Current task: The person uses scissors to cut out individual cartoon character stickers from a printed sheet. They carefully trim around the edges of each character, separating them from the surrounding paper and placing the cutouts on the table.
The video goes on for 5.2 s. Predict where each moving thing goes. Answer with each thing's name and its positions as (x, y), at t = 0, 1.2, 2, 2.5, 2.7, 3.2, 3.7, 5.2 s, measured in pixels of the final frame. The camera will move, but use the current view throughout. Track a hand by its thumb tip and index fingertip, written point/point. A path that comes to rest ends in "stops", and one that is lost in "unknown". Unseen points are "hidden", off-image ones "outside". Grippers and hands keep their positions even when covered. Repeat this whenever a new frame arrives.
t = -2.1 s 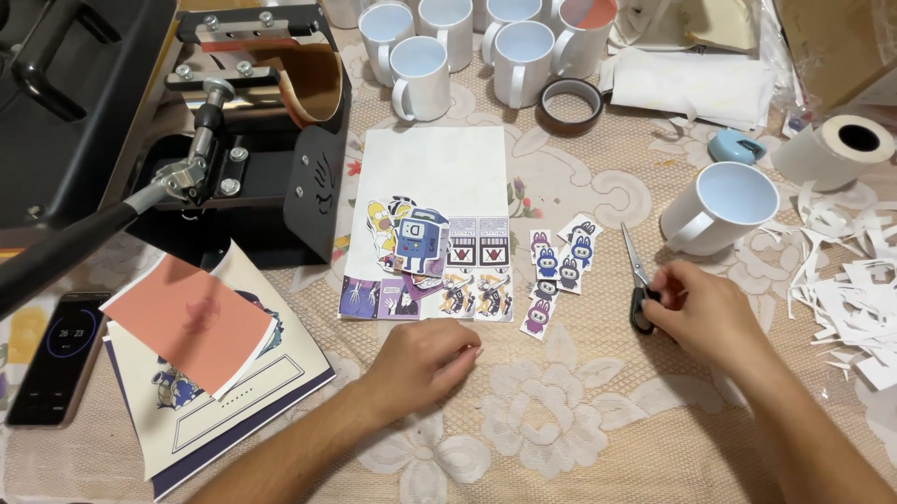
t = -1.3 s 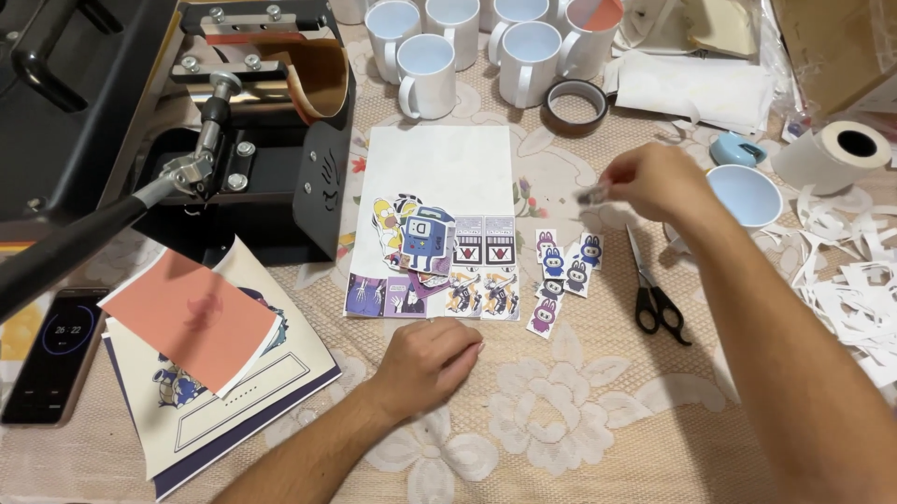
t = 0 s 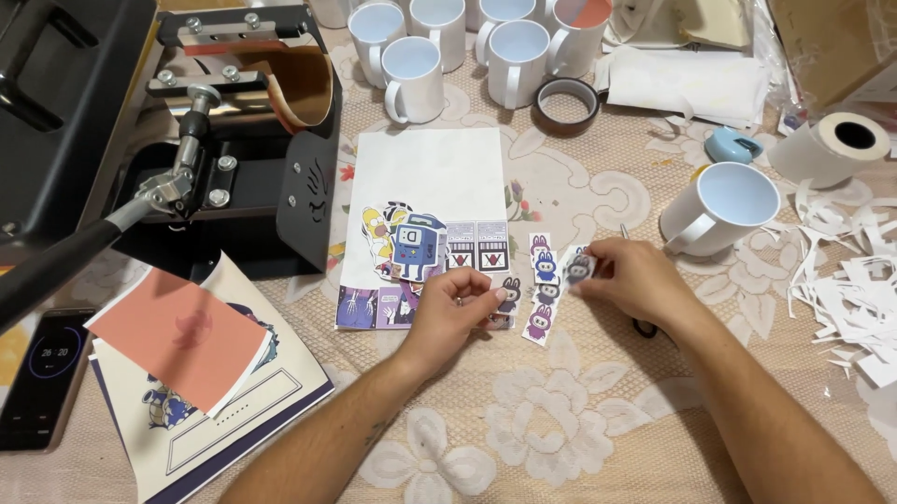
black-handled scissors: (641, 308) (641, 308) (641, 308) (641, 308) (641, 308) (641, 308) (641, 308) (662, 287)
blue bunny sticker: (545, 263) (545, 263) hidden hidden hidden hidden hidden (551, 244)
dark purple bunny sticker: (507, 295) (504, 297) (501, 300) (505, 298) (502, 301) (509, 303) (522, 299) (585, 203)
dark purple bunny sticker: (577, 267) (549, 292) (562, 282) (571, 271) (572, 269) (533, 306) hidden hidden
left hand: (504, 295)/(499, 295) (503, 299)/(495, 284) (499, 303)/(498, 291) (505, 302)/(502, 290) (501, 301)/(495, 292) (512, 310)/(507, 296) (517, 300)/(511, 287) (536, 241)/(549, 228)
right hand: (574, 295)/(581, 273) (553, 313)/(560, 282) (556, 309)/(568, 269) (575, 279)/(581, 250) (593, 269)/(590, 244) (537, 310)/(540, 284) (560, 282)/(573, 262) (662, 320)/(656, 281)

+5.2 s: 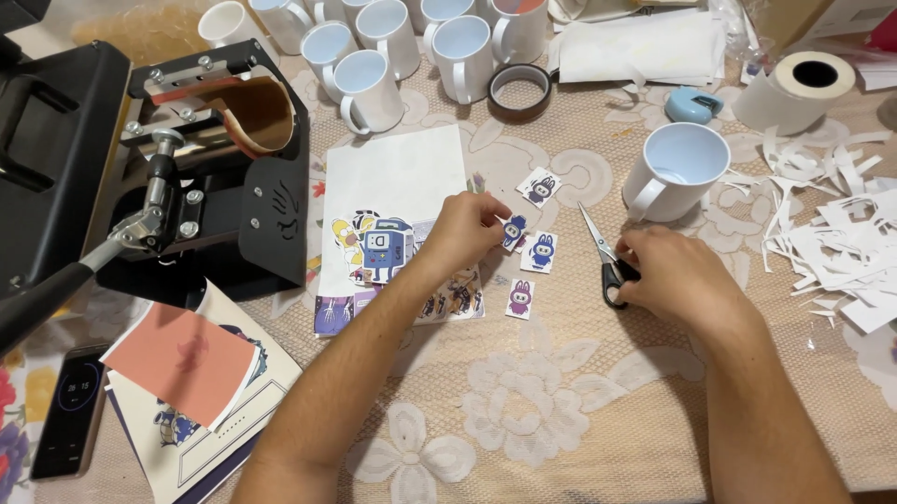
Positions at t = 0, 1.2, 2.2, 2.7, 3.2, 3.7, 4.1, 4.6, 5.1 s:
black-handled scissors: (608, 260) (607, 224) (579, 227) (571, 243) (507, 242) (493, 265) stops
blue bunny sticker: (513, 232) (522, 230) (514, 211) (509, 254) (419, 190) (421, 214) stops
left hand: (498, 231)/(511, 217) (511, 244)/(513, 219) (513, 232)/(515, 234) (517, 264)/(514, 258) (441, 196)/(440, 199) (446, 222)/(439, 244) (452, 224)/(419, 261) (450, 219)/(407, 266) (449, 220)/(419, 264)
right hand: (625, 293)/(618, 255) (593, 265)/(614, 230) (537, 257)/(566, 224) (528, 265)/(556, 238) (468, 313)/(482, 262) (456, 334)/(472, 297) stops

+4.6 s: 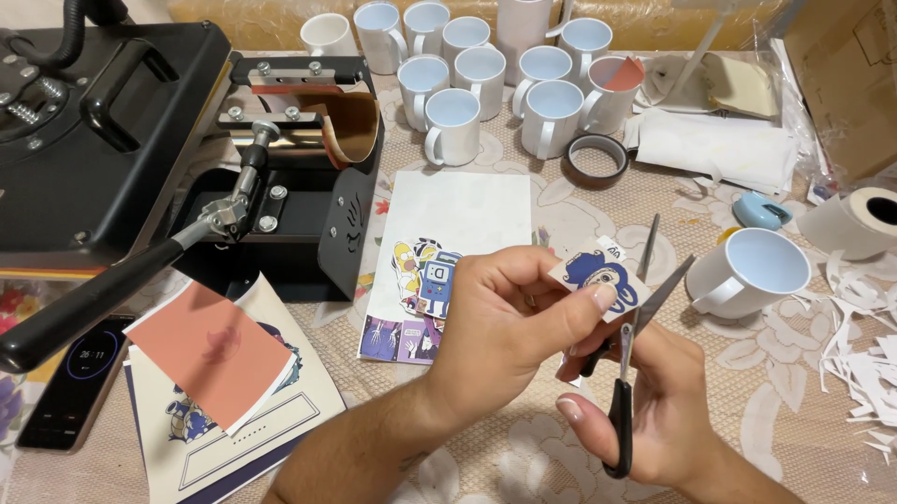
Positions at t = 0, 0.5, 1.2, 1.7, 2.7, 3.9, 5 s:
black-handled scissors: (626, 337) (624, 337) (548, 412) (566, 397) stops
blue bunny sticker: (598, 283) (598, 283) (523, 372) (548, 357) (550, 351) (549, 350) (554, 360)
left hand: (613, 293)/(552, 328) (611, 294)/(564, 329) (532, 380)/(497, 400) (551, 361)/(531, 377) (554, 357)/(533, 370) (552, 353)/(537, 366) (559, 365)/(534, 380)
right hand: (566, 402)/(583, 363) (565, 400)/(583, 365) (513, 463)/(524, 439) (530, 444)/(539, 420) (535, 440)/(544, 427) stops

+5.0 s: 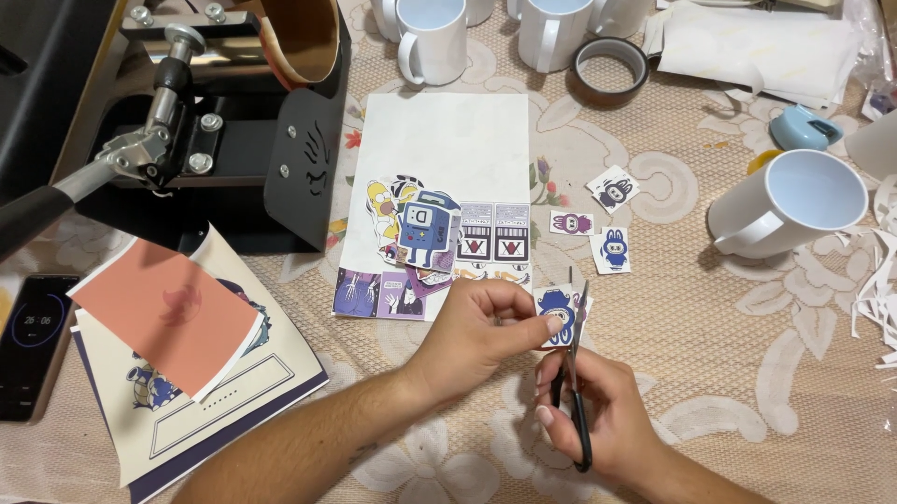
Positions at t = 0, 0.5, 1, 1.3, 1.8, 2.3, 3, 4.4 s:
black-handled scissors: (572, 361) (574, 359) (575, 359) (575, 358) (696, 355) (570, 367) stops
left hand: (562, 322)/(533, 340) (564, 325)/(527, 345) (562, 323)/(539, 338) (561, 321)/(539, 331) (555, 322)/(562, 306) (552, 310)/(538, 323) (559, 323)/(549, 333) (563, 330)/(557, 341)
right hand: (538, 407)/(544, 391) (538, 402)/(546, 389) (538, 402)/(549, 393) (538, 402)/(551, 393) (649, 397)/(644, 344) (533, 418)/(538, 387) (532, 416)/(541, 391) (534, 417)/(543, 397)

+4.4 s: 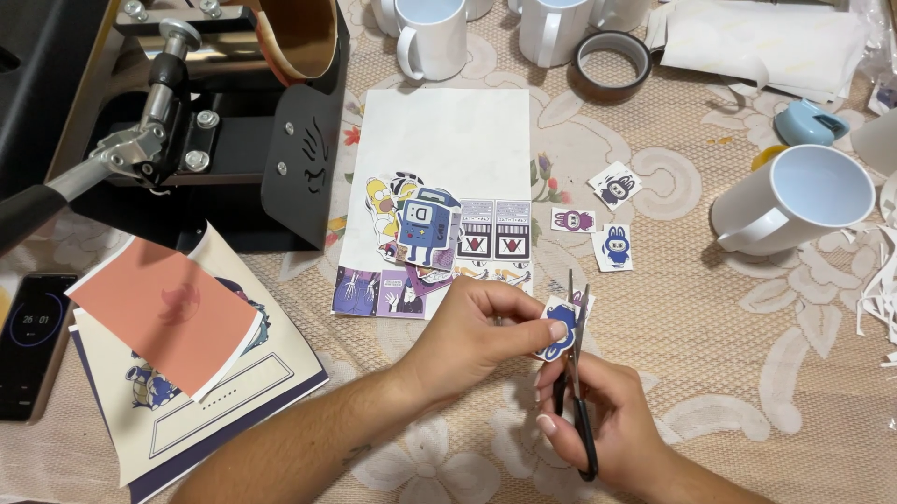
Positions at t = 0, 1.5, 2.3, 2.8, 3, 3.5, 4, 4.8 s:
blue bunny sticker: (558, 330) (559, 329) (553, 314) (550, 308) (548, 307) (535, 302) (537, 296) (551, 322)
left hand: (565, 328)/(558, 339) (564, 330)/(559, 325) (555, 317)/(546, 310) (551, 308)/(544, 305) (550, 305)/(543, 303) (545, 298)/(541, 295) (553, 311)/(546, 314) (569, 336)/(545, 373)

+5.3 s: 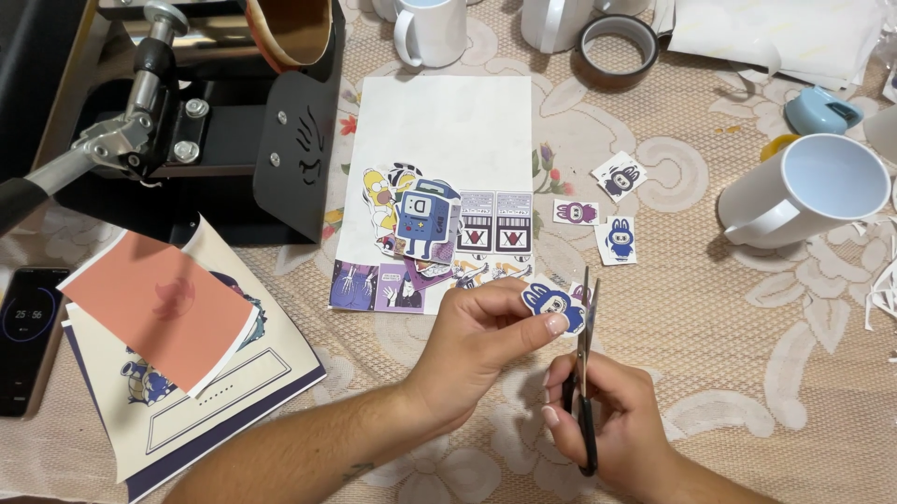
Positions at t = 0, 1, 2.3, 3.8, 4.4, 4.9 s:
black-handled scissors: (583, 363) (586, 366) (576, 371) (584, 372) (580, 382) (579, 384)
blue bunny sticker: (555, 308) (561, 318) (561, 315) (565, 329) (559, 341) (555, 344)
left hand: (562, 322)/(551, 336) (566, 328)/(546, 343) (563, 323)/(554, 317) (573, 339)/(561, 342) (566, 346)/(540, 353) (563, 350)/(534, 356)
right hand: (542, 407)/(552, 390) (543, 408)/(552, 392) (539, 418)/(546, 399) (543, 414)/(552, 401) (543, 426)/(549, 404) (540, 428)/(547, 407)

